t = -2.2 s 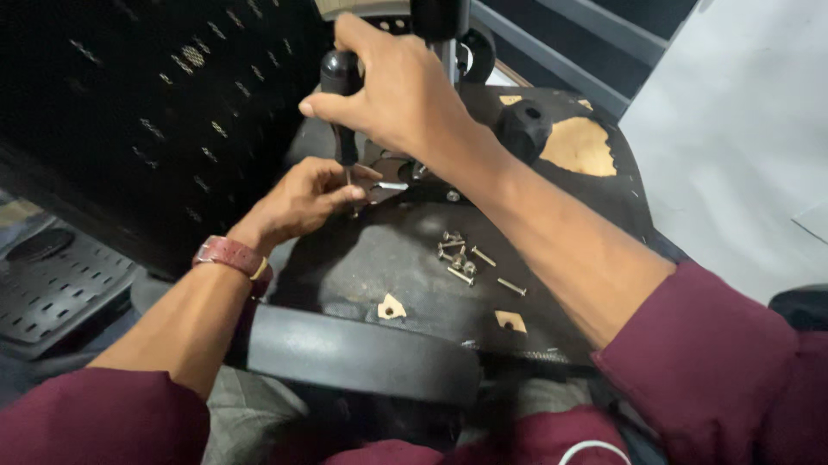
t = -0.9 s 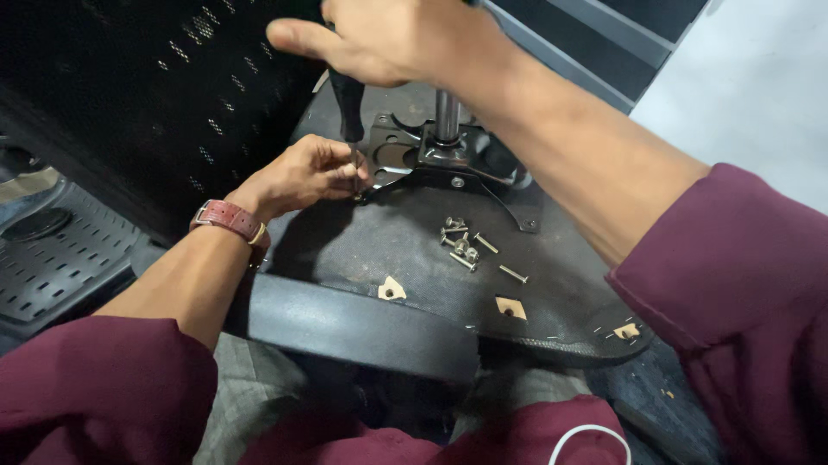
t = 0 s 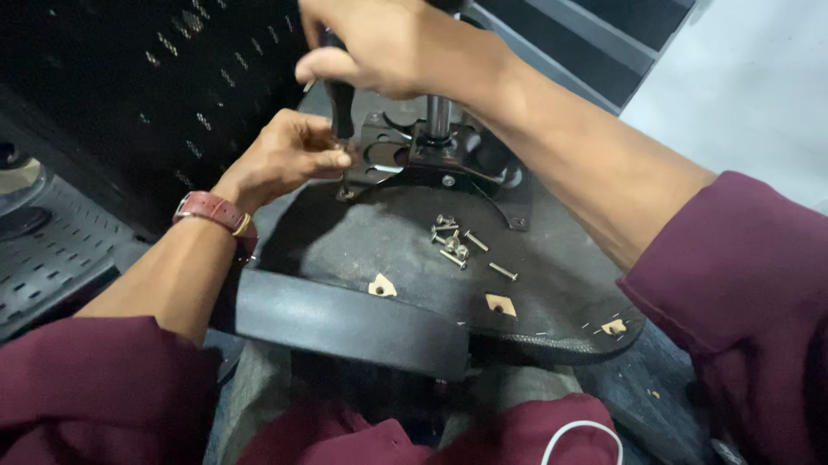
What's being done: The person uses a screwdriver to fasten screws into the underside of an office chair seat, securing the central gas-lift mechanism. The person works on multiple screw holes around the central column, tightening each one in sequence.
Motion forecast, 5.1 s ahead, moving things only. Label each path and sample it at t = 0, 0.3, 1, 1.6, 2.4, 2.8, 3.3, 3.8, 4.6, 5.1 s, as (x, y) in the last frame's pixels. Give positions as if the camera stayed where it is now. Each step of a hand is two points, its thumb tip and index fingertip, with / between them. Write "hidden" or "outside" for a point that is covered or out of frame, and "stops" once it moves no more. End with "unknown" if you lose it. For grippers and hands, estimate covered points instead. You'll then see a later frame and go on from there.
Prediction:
black-handled screwdriver: (340, 106) (334, 100) (326, 98) (328, 97) (322, 108) (327, 107) (328, 102) stops
left hand: (347, 162)/(352, 155) (345, 164)/(345, 155) (346, 163)/(344, 164) (345, 167)/(347, 166) (343, 154)/(351, 132) (347, 158)/(353, 143) (349, 162)/(356, 145) (353, 167)/(357, 151) (349, 173)/(348, 168) (351, 173)/(343, 176)
right hand: (293, 67)/(313, 38) (289, 44)/(331, 19) (301, 69)/(295, 53) (285, 37)/(313, 14) (277, 52)/(290, 46) (272, 59)/(294, 34) (313, 68)/(305, 50) (285, 55)/(300, 17) (306, 79)/(294, 54) (294, 63)/(304, 33)

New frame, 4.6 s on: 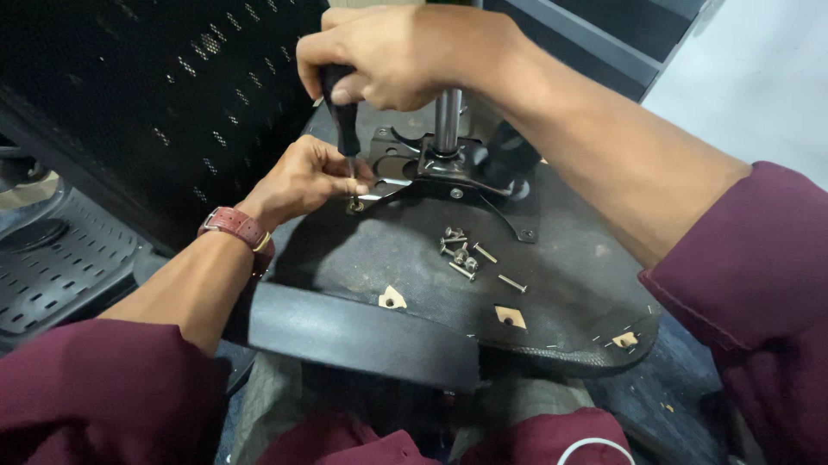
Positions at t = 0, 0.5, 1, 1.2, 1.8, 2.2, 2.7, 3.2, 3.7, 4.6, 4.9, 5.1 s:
left hand: (363, 190)/(362, 186) (366, 191)/(357, 193) (362, 192)/(367, 185) (363, 193)/(368, 187) (364, 202)/(367, 194) (367, 171)/(372, 143) (381, 147)/(381, 146) (383, 155)/(377, 162) (373, 141)/(373, 148) (375, 135)/(371, 143) stops
right hand: (328, 105)/(317, 82) (317, 90)/(326, 62) (317, 58)/(349, 45) (314, 76)/(328, 62) (322, 61)/(347, 56) (321, 91)/(338, 66) (318, 90)/(343, 62) (320, 86)/(334, 68) (314, 75)/(330, 65) (342, 80)/(341, 71) (321, 71)/(336, 62) (345, 82)/(335, 67)

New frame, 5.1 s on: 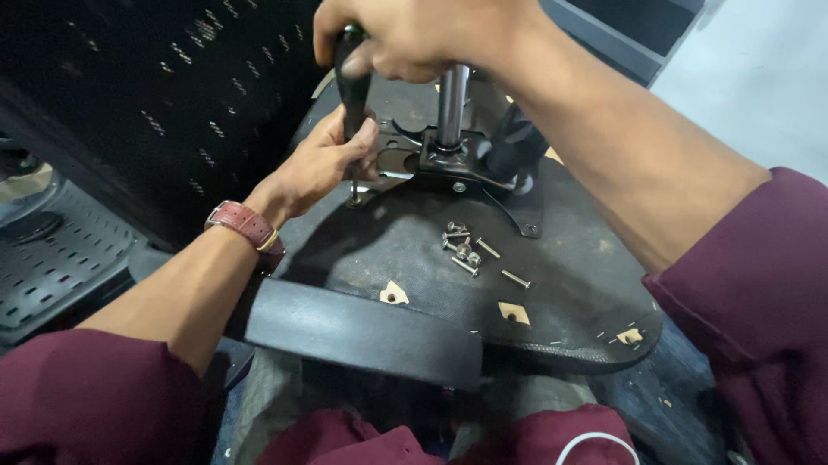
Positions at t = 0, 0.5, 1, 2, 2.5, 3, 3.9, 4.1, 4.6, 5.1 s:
black-handled screwdriver: (353, 108) (356, 112) (353, 112) (344, 108) (342, 109) (346, 103) (341, 69) (345, 57) (344, 114) (344, 113)
left hand: (376, 124)/(373, 138) (382, 133)/(377, 139) (378, 125)/(374, 141) (366, 126)/(378, 124) (360, 126)/(374, 129) (355, 119)/(369, 129) (362, 162)/(373, 148) (371, 155)/(376, 155) (367, 157)/(367, 162) (366, 162)/(372, 168)
right hand: (352, 67)/(342, 52) (340, 78)/(342, 45) (319, 64)/(338, 41) (311, 62)/(312, 17) (320, 74)/(320, 48) unknown

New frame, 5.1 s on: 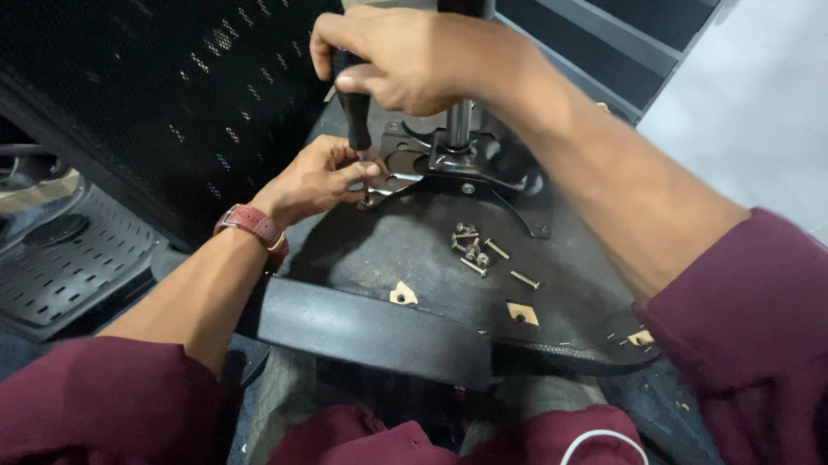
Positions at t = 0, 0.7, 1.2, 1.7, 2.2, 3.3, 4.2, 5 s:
black-handled screwdriver: (356, 121) (365, 114) (369, 117) (366, 120) (367, 119) (357, 117) (363, 117) (376, 114)
left hand: (378, 169)/(384, 175) (379, 172)/(385, 178) (382, 176)/(388, 182) (380, 180)/(384, 184) (380, 184)/(386, 187) (379, 191)/(385, 189) (380, 194)/(384, 187) (380, 187)/(382, 185)
right hand: (328, 87)/(326, 61) (336, 73)/(354, 54) (331, 66)/(388, 67) (343, 58)/(393, 51) (332, 67)/(371, 42) (335, 82)/(339, 68) (336, 81)/(348, 55) (336, 61)/(367, 37)

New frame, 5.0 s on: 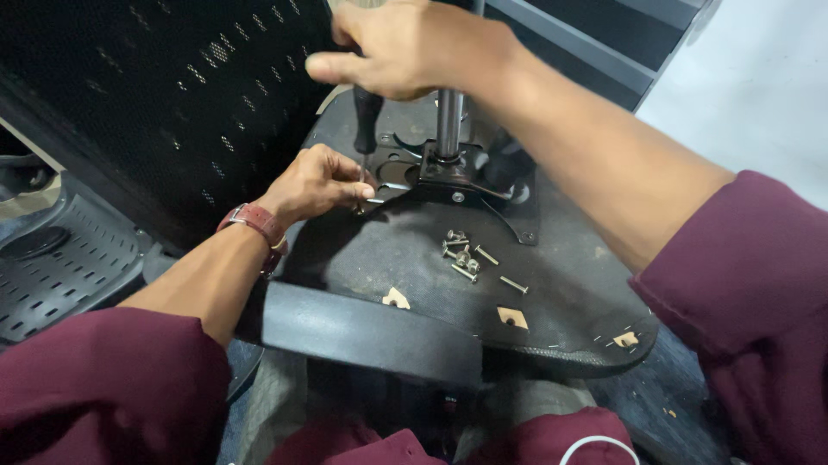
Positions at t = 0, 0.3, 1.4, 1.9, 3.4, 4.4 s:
black-handled screwdriver: (367, 124) (386, 129) (348, 135) (357, 133) (351, 129) (359, 130)
left hand: (372, 194)/(374, 192) (374, 193)/(375, 195) (369, 193)/(368, 188) (371, 199)/(364, 195) (372, 196)/(377, 196) (373, 179)/(386, 169)
right hand: (329, 74)/(358, 51) (345, 70)/(429, 89) (325, 96)/(330, 77) (350, 95)/(348, 86) (336, 97)/(322, 84) (344, 100)/(346, 79)

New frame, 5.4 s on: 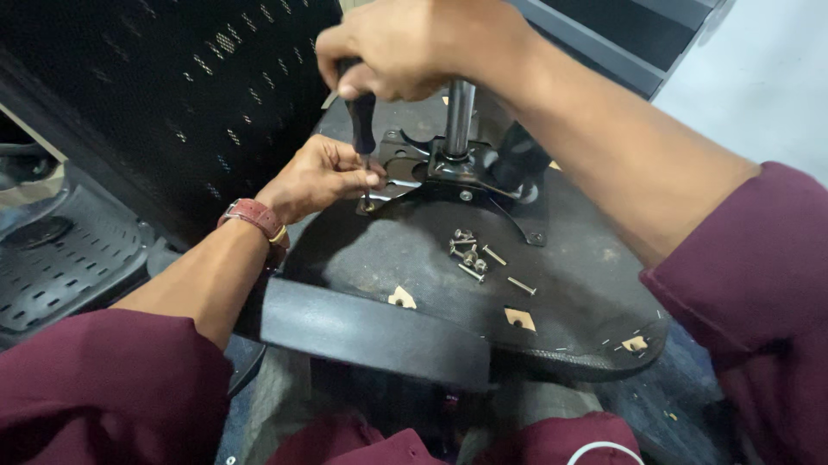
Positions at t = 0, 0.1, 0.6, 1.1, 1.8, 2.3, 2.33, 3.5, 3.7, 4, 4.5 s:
black-handled screwdriver: (362, 125) (362, 126) (359, 126) (360, 121) (352, 123) (355, 111) (353, 112) (353, 112) (366, 105) (369, 114) (360, 121)
left hand: (377, 178)/(383, 175) (377, 179)/(384, 175) (377, 184)/(384, 183) (375, 188)/(380, 187) (392, 117)/(388, 108) (409, 117)/(385, 119) (408, 117)/(384, 122) (374, 142)/(382, 129) (379, 153)/(384, 134) (372, 162)/(382, 147) (378, 174)/(369, 165)
right hand: (343, 93)/(345, 74) (342, 104)/(335, 79) (347, 92)/(346, 79) (351, 87)/(348, 61) (326, 76)/(341, 53) (315, 73)/(340, 67) (312, 76)/(331, 69) (321, 66)/(345, 60) (329, 68)/(371, 63) (342, 94)/(349, 66) (349, 112)/(337, 78)

